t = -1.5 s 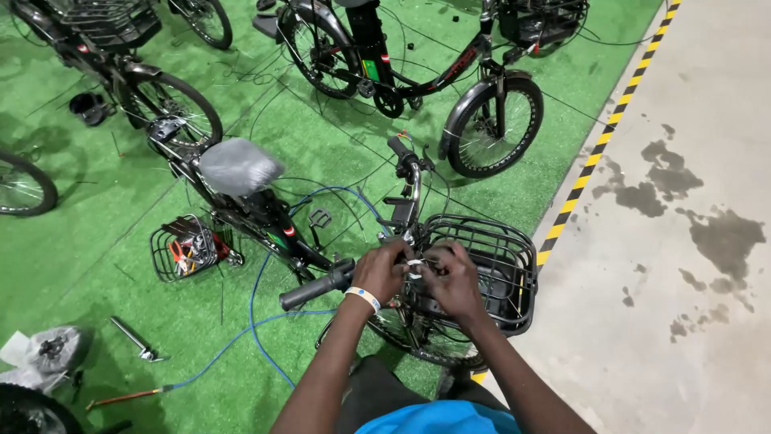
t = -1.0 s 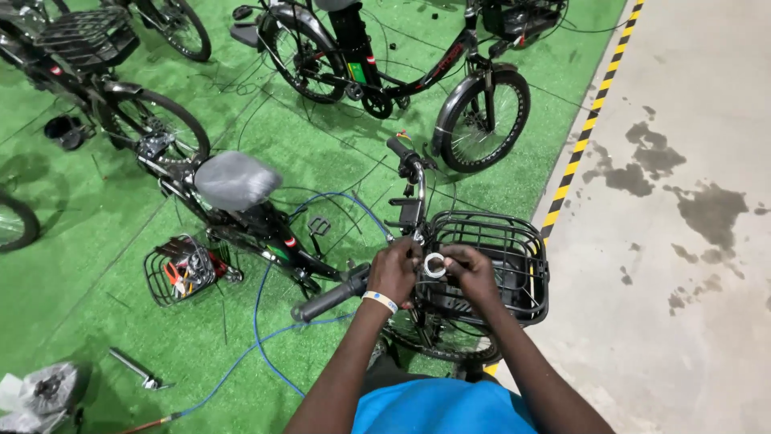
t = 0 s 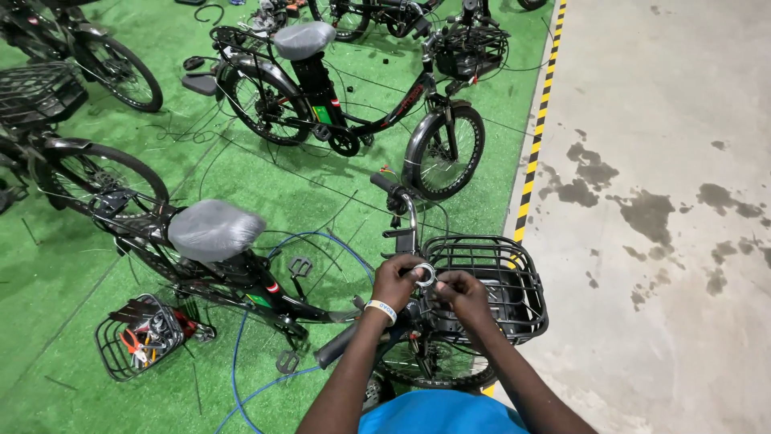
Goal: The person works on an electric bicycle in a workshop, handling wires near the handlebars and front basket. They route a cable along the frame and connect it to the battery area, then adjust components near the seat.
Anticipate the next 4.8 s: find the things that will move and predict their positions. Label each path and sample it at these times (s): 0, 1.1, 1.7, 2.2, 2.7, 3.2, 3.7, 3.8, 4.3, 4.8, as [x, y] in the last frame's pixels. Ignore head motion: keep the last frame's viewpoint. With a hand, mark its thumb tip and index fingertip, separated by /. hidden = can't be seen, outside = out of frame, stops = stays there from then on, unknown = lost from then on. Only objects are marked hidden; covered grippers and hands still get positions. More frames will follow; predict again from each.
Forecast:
thin silver wire cable: [424, 275] [421, 271] [428, 273] [446, 289] [441, 280] [426, 271] [433, 276] [433, 272] [439, 277] [444, 280]
left hand: [422, 270]/[427, 263] [411, 254]/[415, 257] [429, 281]/[430, 265] [399, 258]/[400, 257] [442, 292]/[440, 279] [422, 268]/[424, 264] [427, 275]/[429, 269] [428, 275]/[428, 269] [434, 277]/[435, 271] [438, 279]/[440, 275]
right hand: [432, 285]/[436, 278] [435, 265]/[432, 255] [436, 263]/[425, 252] [448, 289]/[454, 266] [448, 276]/[451, 263] [448, 274]/[449, 269] [441, 271]/[434, 277] [432, 280]/[439, 272] [480, 238]/[473, 254] [471, 244]/[469, 237]

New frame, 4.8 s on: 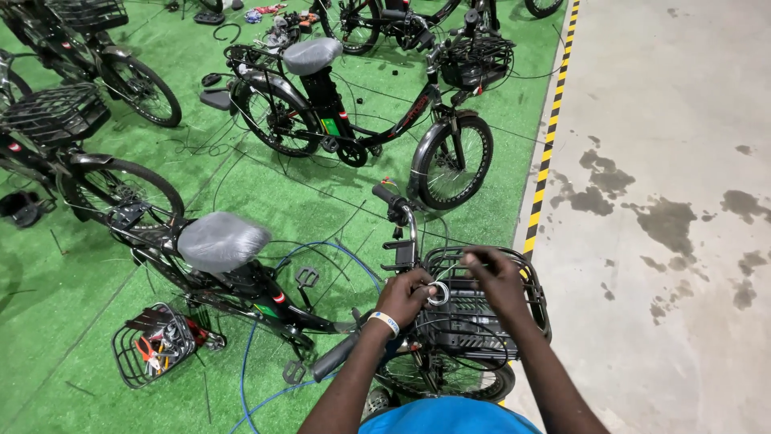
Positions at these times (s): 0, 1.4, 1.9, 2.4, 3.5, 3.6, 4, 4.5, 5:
right hand: [466, 257]/[465, 249] [441, 291]/[437, 282] [463, 289]/[460, 284] [452, 284]/[461, 274] [441, 289]/[433, 284] [441, 289]/[432, 283] [438, 292]/[444, 285] [439, 293]/[445, 282] [444, 295]/[440, 281]

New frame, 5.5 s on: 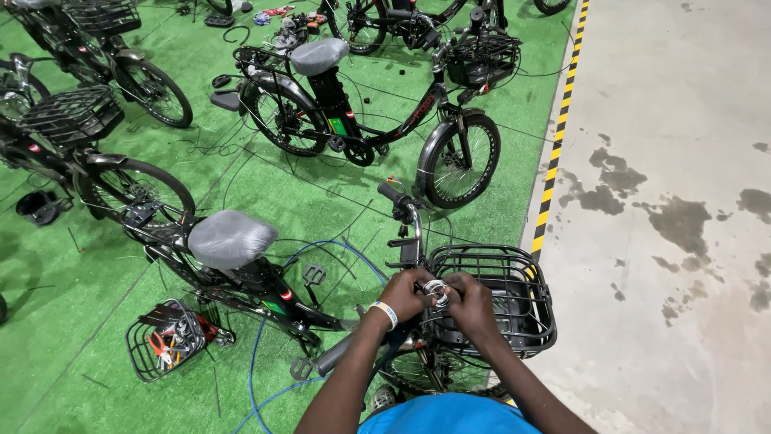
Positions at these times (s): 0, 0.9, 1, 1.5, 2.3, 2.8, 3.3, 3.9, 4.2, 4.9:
thin silver wire cable: [437, 293] [427, 290] [427, 290] [430, 289] [430, 284] stops
left hand: [436, 304]/[436, 285] [433, 303]/[434, 286] [432, 307]/[435, 287] [436, 296]/[434, 282] [430, 297]/[433, 276] [420, 277]/[425, 268] [419, 280]/[425, 267] [427, 287]/[433, 277] [427, 287]/[429, 276] [429, 287]/[424, 267]
right hand: [447, 291]/[444, 280] [434, 297]/[434, 298] [435, 293]/[435, 294] [442, 292]/[440, 292] [437, 284]/[439, 285] [412, 313]/[412, 302] [496, 264]/[508, 260] [470, 253]/[471, 246] [568, 202]/[544, 171] [420, 288]/[428, 271]

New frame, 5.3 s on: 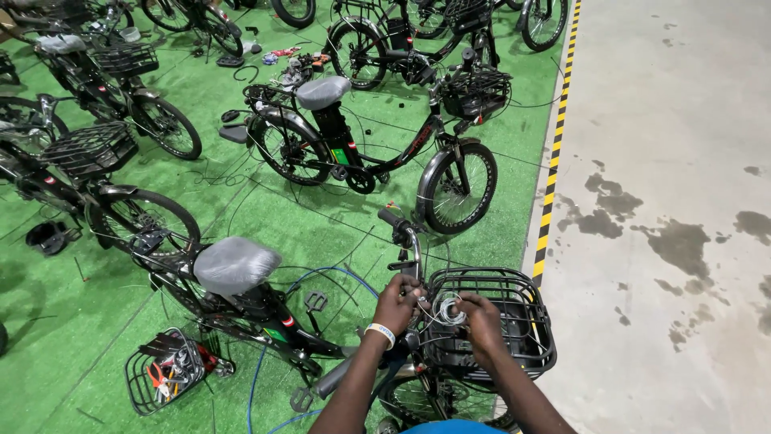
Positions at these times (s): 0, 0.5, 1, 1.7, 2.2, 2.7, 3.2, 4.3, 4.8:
thin silver wire cable: [448, 309] [579, 275] [532, 314] [518, 300] [523, 337] [536, 323] [546, 319] [480, 341] [416, 349]
left hand: [418, 290]/[417, 286] [427, 296]/[423, 289] [541, 305]/[530, 282] [459, 292]/[466, 297] [458, 327]/[462, 328] [395, 336]/[401, 338] [524, 334]/[525, 333] [477, 336]/[483, 335] [389, 348]/[398, 351]
right hand: [460, 305]/[458, 295] [642, 261]/[632, 264] [549, 308]/[549, 293] [599, 299]/[610, 288] [587, 292]/[572, 304] [731, 287]/[732, 318] [562, 331]/[542, 323] [489, 342]/[485, 338] [455, 335]/[455, 337]

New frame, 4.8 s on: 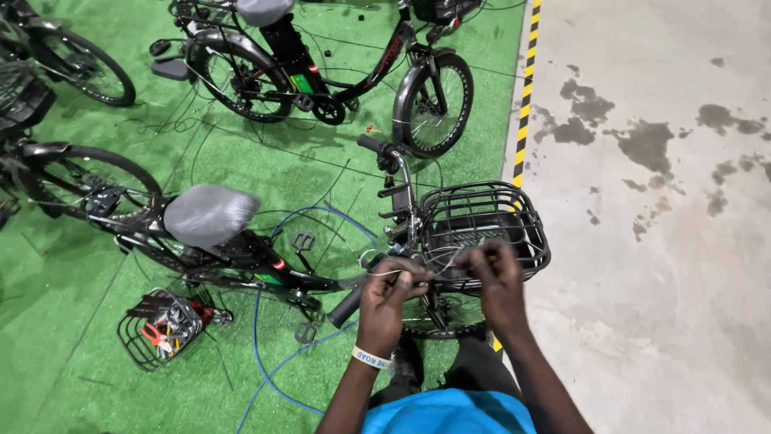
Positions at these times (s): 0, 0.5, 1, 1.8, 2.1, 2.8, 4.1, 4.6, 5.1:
thin silver wire cable: [434, 268] [458, 245] [456, 236] [565, 189] [592, 187] [479, 161] [465, 192] [529, 154] [546, 137]
left hand: [408, 270]/[417, 271] [309, 238]/[310, 236] [451, 242]/[435, 233] [441, 216]/[438, 210] [491, 225]/[501, 202] [378, 76]/[387, 69] [336, 147]/[337, 146] [383, 143]/[368, 132] [454, 165]/[451, 157]
right hand: [471, 249]/[470, 251] [727, 243]/[702, 277] [450, 274]/[447, 262] [733, 154]/[729, 168] [744, 173]/[747, 165] [584, 268]/[586, 277] [743, 336]/[758, 314] [664, 201]/[652, 182] [645, 166]/[685, 154]

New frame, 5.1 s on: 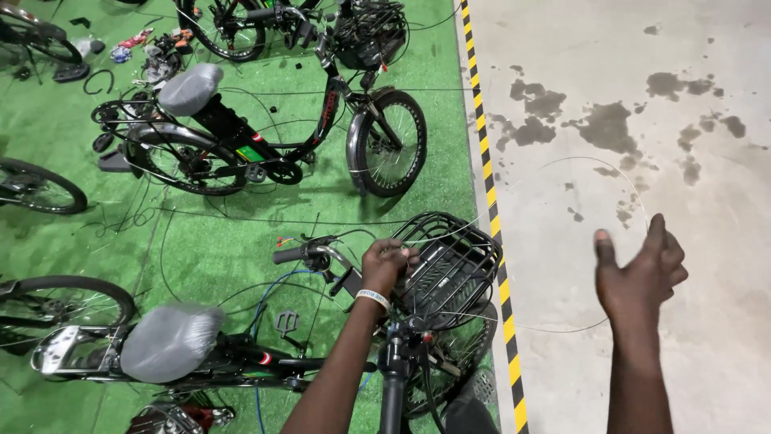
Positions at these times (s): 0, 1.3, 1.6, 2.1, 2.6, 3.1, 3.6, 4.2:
thin silver wire cable: [494, 213] [342, 224] [344, 232] [305, 209] [335, 210] [382, 215] [425, 205] [428, 175]
left hand: [407, 252]/[401, 244] [334, 202]/[334, 180] [353, 209]/[356, 203] [249, 117]/[256, 107] [281, 201]/[281, 200] [376, 213]/[375, 222] [373, 233]/[380, 224] [393, 190]/[407, 190]
right hand: [606, 239]/[646, 216] [399, 245]/[409, 236] [312, 251]/[314, 242] [359, 248]/[360, 245] [408, 202]/[423, 182] [369, 260]/[382, 213] [450, 193]/[439, 179] [378, 229]/[379, 225]

